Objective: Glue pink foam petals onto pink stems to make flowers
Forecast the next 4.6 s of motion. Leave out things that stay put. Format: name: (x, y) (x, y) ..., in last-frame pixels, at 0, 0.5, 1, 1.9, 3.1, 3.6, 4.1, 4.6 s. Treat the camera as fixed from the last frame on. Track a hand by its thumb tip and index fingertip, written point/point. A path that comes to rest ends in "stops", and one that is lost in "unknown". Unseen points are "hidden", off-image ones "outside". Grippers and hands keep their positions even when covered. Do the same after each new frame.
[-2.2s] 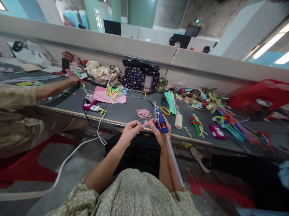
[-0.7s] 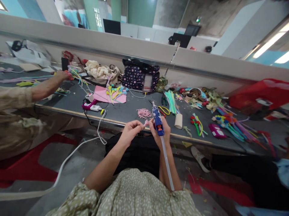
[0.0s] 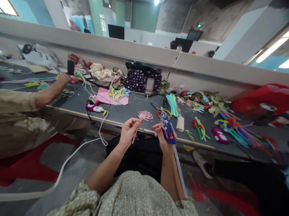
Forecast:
blue hot glue gun: (167, 128) (157, 133) (155, 133) (156, 134) (155, 134) (157, 127) (154, 117) (148, 117)
pink flower stem with petals: (136, 130) (136, 135) (137, 135) (137, 137) (137, 136) (133, 130) (132, 130) (129, 128)
left hand: (140, 122)/(140, 122) (139, 120)/(140, 122) (140, 121)/(141, 123) (141, 122)/(142, 123) (141, 121)/(141, 123) (135, 119)/(135, 120) (133, 120)/(133, 119) (131, 119)/(130, 119)
right hand: (157, 128)/(159, 131) (149, 134)/(147, 136) (146, 135)/(146, 134) (146, 135)/(149, 139) (145, 136)/(148, 139) (152, 130)/(154, 132) (151, 121)/(153, 119) (149, 120)/(150, 117)

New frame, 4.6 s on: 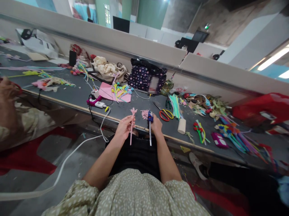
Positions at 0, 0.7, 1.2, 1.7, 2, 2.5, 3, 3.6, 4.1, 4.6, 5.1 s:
blue hot glue gun: (150, 117) (171, 119) (166, 122) (164, 124) (164, 124) (162, 124) (170, 125) (182, 132) (172, 132) (167, 133) (167, 133)
pink flower stem with petals: (132, 127) (136, 136) (137, 138) (138, 139) (138, 139) (137, 139) (139, 138) (144, 122) (142, 136) (142, 139) (143, 135)
left hand: (135, 117)/(134, 117) (147, 126)/(145, 128) (149, 128)/(147, 132) (149, 129)/(148, 132) (149, 130)/(149, 132) (150, 130)/(149, 133) (150, 128)/(149, 131) (145, 123)/(145, 124) (145, 121)/(143, 121) (146, 123)/(143, 122) (144, 123)/(141, 123)
right hand: (151, 120)/(152, 117) (159, 121)/(163, 121) (158, 125)/(161, 125) (156, 127)/(158, 125) (156, 127)/(158, 126) (155, 128)/(157, 126) (159, 127)/(162, 126) (168, 131)/(171, 133) (164, 133)/(162, 132) (160, 133)/(164, 132) (161, 133)/(163, 134)

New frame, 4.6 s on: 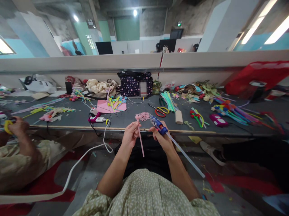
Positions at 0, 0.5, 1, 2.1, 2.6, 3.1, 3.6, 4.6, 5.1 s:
blue hot glue gun: (158, 125) (160, 126) (162, 131) (154, 135) (159, 136) (156, 135) stops
pink flower stem with petals: (140, 137) (140, 134) (139, 130) (141, 138) stops
right hand: (152, 127)/(156, 126) (154, 127)/(158, 128) (154, 132)/(156, 133) (148, 139)/(150, 138) (151, 139)/(153, 140) (148, 138)/(151, 138) stops

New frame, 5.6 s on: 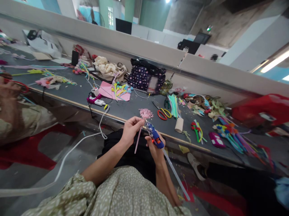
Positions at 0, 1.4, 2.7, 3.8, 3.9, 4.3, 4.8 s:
blue hot glue gun: (154, 136) (151, 113) (155, 109) (150, 115) stops
pink flower stem with petals: (139, 136) (133, 127) (133, 130) (132, 135) stops
left hand: (144, 121)/(143, 123) (135, 116)/(133, 118) (140, 117)/(137, 121) (143, 123)/(139, 126) (142, 124)/(139, 126) (144, 123)/(140, 126) (145, 124)/(141, 127)
right hand: (145, 137)/(148, 137) (148, 116)/(151, 115) (146, 113)/(148, 115) (148, 120)/(147, 117) stops

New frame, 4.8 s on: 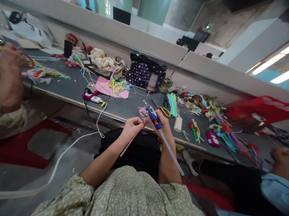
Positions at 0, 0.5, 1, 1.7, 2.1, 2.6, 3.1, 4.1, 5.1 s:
blue hot glue gun: (153, 116) (154, 117) (154, 118) (153, 120) (165, 119) (164, 123) (163, 120) (165, 121) (163, 119)
pink flower stem with petals: (133, 138) (133, 138) (134, 138) (134, 137) (135, 134) (138, 132) (138, 133) (138, 134) (137, 136)
left hand: (147, 124)/(141, 127) (146, 124)/(141, 127) (146, 125)/(141, 128) (146, 126)/(141, 129) (146, 123)/(143, 125) (145, 120)/(143, 122) (146, 120)/(145, 123) (145, 119)/(144, 121) (147, 123)/(147, 125)
right hand: (148, 120)/(150, 117) (149, 121)/(149, 117) (152, 123)/(150, 119) (154, 126)/(150, 119) (157, 120)/(159, 119) (154, 122)/(156, 123) (152, 119)/(154, 119) (156, 121)/(157, 122) (154, 119)/(155, 119)

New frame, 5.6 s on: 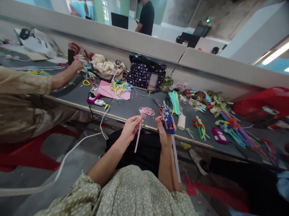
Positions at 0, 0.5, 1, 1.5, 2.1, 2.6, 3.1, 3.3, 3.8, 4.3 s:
blue hot glue gun: (168, 119) (163, 123) (156, 125) (157, 127) (159, 127) (160, 127) (159, 127) stops
pink flower stem with petals: (139, 132) (139, 130) (137, 132) (138, 129) (136, 127) (136, 127) (136, 129) (138, 128) (138, 132) (138, 135)
right hand: (158, 120)/(160, 120) (155, 124)/(155, 125) (149, 128)/(154, 125) (150, 129)/(152, 129) (151, 129)/(153, 129) (152, 129)/(154, 129) (151, 129)/(153, 130) stops

